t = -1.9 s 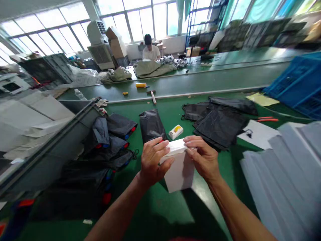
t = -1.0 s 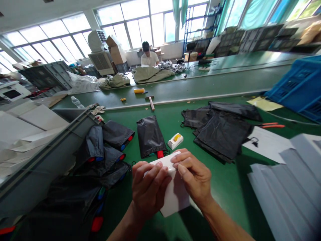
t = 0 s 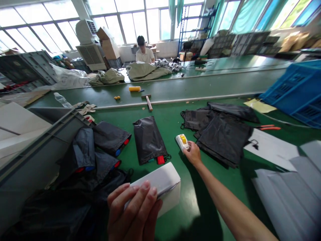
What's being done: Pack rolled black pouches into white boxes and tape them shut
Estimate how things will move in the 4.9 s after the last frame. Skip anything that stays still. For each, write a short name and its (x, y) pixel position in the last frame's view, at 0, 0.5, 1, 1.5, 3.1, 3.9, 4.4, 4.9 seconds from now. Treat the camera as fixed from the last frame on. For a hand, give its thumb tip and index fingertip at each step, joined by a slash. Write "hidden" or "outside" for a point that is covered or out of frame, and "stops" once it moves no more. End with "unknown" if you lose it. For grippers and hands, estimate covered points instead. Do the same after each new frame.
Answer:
white cardboard box: (161, 189) hidden hidden hidden hidden hidden outside (240, 208)
left hand: (153, 196)/(156, 193) (154, 199)/(156, 194) (152, 196)/(155, 191) (150, 194)/(153, 188) outside outside/(176, 214) (200, 181)/(193, 158) (176, 197)/(172, 184)
right hand: (185, 149)/(187, 142) (185, 140)/(185, 143) (187, 148)/(186, 150) (183, 152)/(188, 154) outside (167, 222)/(177, 195) (230, 208)/(221, 197) (220, 205)/(213, 190)

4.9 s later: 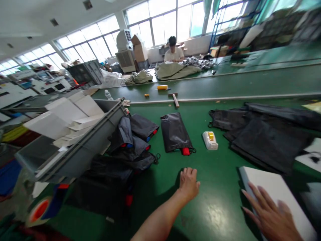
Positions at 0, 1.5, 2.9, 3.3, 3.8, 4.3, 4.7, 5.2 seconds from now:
white cardboard box: (273, 199) (288, 213) stops
black pouch with colored sticks: (176, 133) (175, 131) (223, 215) (209, 197) (200, 179) (192, 177) (192, 177) (193, 173)
flat empty black pouch: (228, 119) (205, 122) (204, 125) stops
left hand: (200, 185)/(196, 173) (180, 148)/(180, 144) (203, 176)/(195, 187) (196, 158)/(194, 168) (191, 164)/(188, 162) unknown
right hand: (250, 205)/(242, 191) (186, 115)/(186, 117) (220, 181)/(226, 188) (216, 175)/(223, 183) (230, 172)/(232, 170) (220, 163)/(223, 167) (223, 185)/(230, 192) (225, 188)/(226, 188)

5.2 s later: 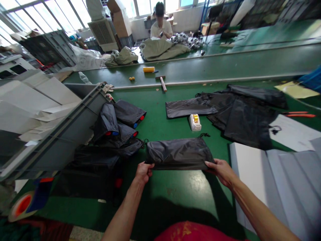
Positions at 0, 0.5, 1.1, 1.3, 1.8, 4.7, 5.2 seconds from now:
black pouch with colored sticks: (179, 153) (177, 158) (177, 158) (177, 157) (176, 156) (198, 172) (203, 169)
left hand: (156, 163)/(150, 165) (150, 165)/(146, 165) (172, 166)/(173, 155) (172, 171)/(174, 165) unknown
right hand: (205, 163)/(206, 162) (201, 169)/(203, 168) (201, 169)/(201, 171) (196, 149)/(199, 145) (164, 146)/(170, 143) (189, 170)/(196, 153) unknown

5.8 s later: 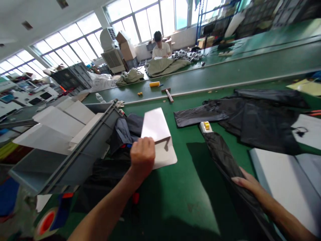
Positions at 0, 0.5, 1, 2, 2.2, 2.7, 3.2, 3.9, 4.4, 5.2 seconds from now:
black pouch with colored sticks: (235, 177) (237, 202) (234, 202) (224, 214) (229, 208) (228, 202) (226, 199) (221, 193) (218, 192) (216, 183)
white cardboard box: (156, 135) (177, 144) (179, 141) (181, 142) (180, 141) (178, 140) (177, 138) (175, 137) (173, 136) (170, 134)
left hand: (148, 144)/(149, 145) (191, 167)/(191, 166) (190, 164)/(190, 162) (183, 168)/(189, 158) (183, 168)/(189, 159) (194, 175)/(197, 167) unknown
right hand: (233, 175)/(224, 162) (234, 203)/(235, 172) (219, 193)/(233, 176) (223, 226)/(219, 192) (219, 208)/(223, 181) (213, 196)/(223, 175) (213, 196)/(220, 174) (206, 192)/(215, 173) (203, 189)/(212, 170) (204, 187)/(205, 161)

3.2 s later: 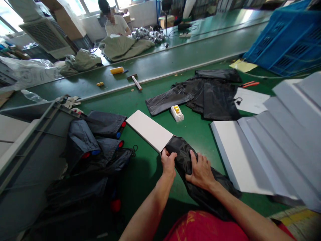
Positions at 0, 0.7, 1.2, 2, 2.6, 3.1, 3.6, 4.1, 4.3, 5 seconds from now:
black pouch with colored sticks: (198, 171) (194, 168) (192, 167) (190, 160) (190, 157) (190, 156) (195, 155) (195, 159) (192, 153) (207, 157)
white cardboard box: (149, 130) (147, 128) (146, 127) (143, 126) (146, 128) (146, 130) (152, 130) (153, 133) (153, 136) (173, 150)
right hand: (188, 172)/(192, 151) (183, 170)/(188, 151) (180, 169)/(185, 150) (181, 166)/(179, 144) (181, 163)/(178, 142) (182, 163)/(178, 141) (184, 157)/(184, 138) (179, 163)/(177, 143) (178, 155)/(178, 139) (200, 150)/(203, 146)

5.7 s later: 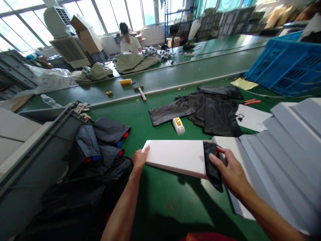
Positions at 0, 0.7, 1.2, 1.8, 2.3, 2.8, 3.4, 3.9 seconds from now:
black pouch with colored sticks: (212, 164) (213, 155) (192, 144) (179, 144) (177, 150) (177, 153) (177, 158) (178, 155)
white cardboard box: (176, 157) (183, 167) (181, 163) (178, 155) (178, 161) (177, 163) (180, 174) (180, 169)
left hand: (148, 146)/(145, 153) (165, 156)/(161, 157) (172, 155)/(169, 146) (172, 161)/(169, 155) (161, 143)/(159, 137) (158, 149)/(153, 135) (161, 152)/(158, 147) (160, 156)/(150, 138)
right hand: (211, 154)/(214, 149) (215, 145)/(199, 122) (185, 172)/(182, 150) (179, 160)/(180, 153) (185, 144)/(191, 135) (182, 147)/(187, 140) (182, 151)/(185, 137) (181, 149)/(183, 139)

